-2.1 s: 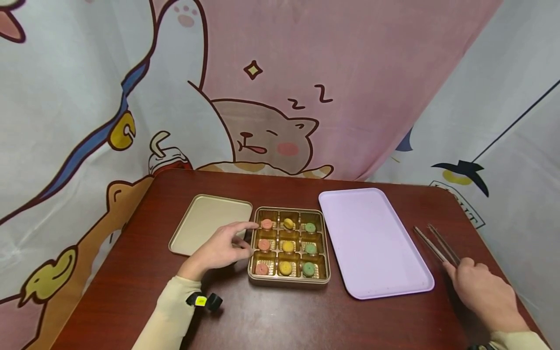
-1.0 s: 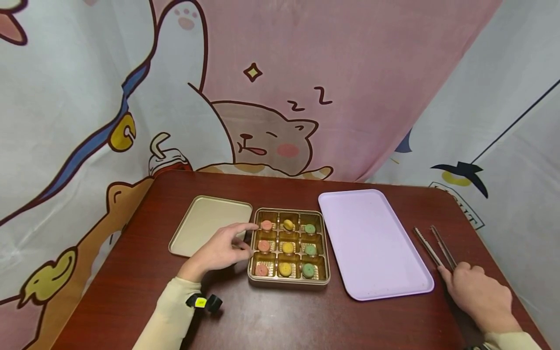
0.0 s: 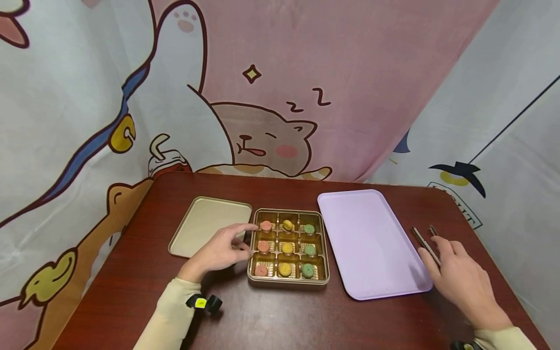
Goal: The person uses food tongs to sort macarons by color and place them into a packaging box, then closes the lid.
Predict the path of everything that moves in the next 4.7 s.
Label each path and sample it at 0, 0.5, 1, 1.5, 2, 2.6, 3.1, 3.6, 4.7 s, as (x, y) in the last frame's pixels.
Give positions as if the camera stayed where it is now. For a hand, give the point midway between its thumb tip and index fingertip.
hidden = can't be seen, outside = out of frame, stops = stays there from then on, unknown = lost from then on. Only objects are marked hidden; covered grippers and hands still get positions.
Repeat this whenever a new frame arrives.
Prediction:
square gold tin lid: (210, 228) (210, 228) (210, 228) (210, 228) (210, 228) (210, 228) (213, 229) (206, 228) (250, 229)
left hand: (258, 241) (259, 241) (240, 236) (192, 232) (180, 230) (198, 221) (194, 216) (186, 214) (223, 211)
right hand: (437, 248) (388, 237) (352, 228) (303, 226) (281, 232) (283, 233) (279, 232) (279, 232) (292, 225)

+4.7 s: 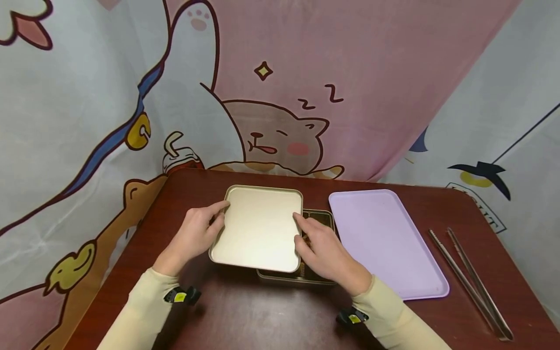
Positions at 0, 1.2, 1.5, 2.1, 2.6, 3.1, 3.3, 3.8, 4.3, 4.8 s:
square gold tin lid: (259, 227) (303, 234) (303, 232) (307, 219) (302, 235) (300, 241) stops
left hand: (233, 209) (271, 220) (270, 225) (277, 213) (277, 214) (276, 219) (276, 221) (276, 222) (277, 220) (293, 224)
right hand: (302, 224) (347, 229) (352, 235) (353, 223) (341, 218) (336, 227) (335, 228) (333, 230) (330, 225) (318, 227)

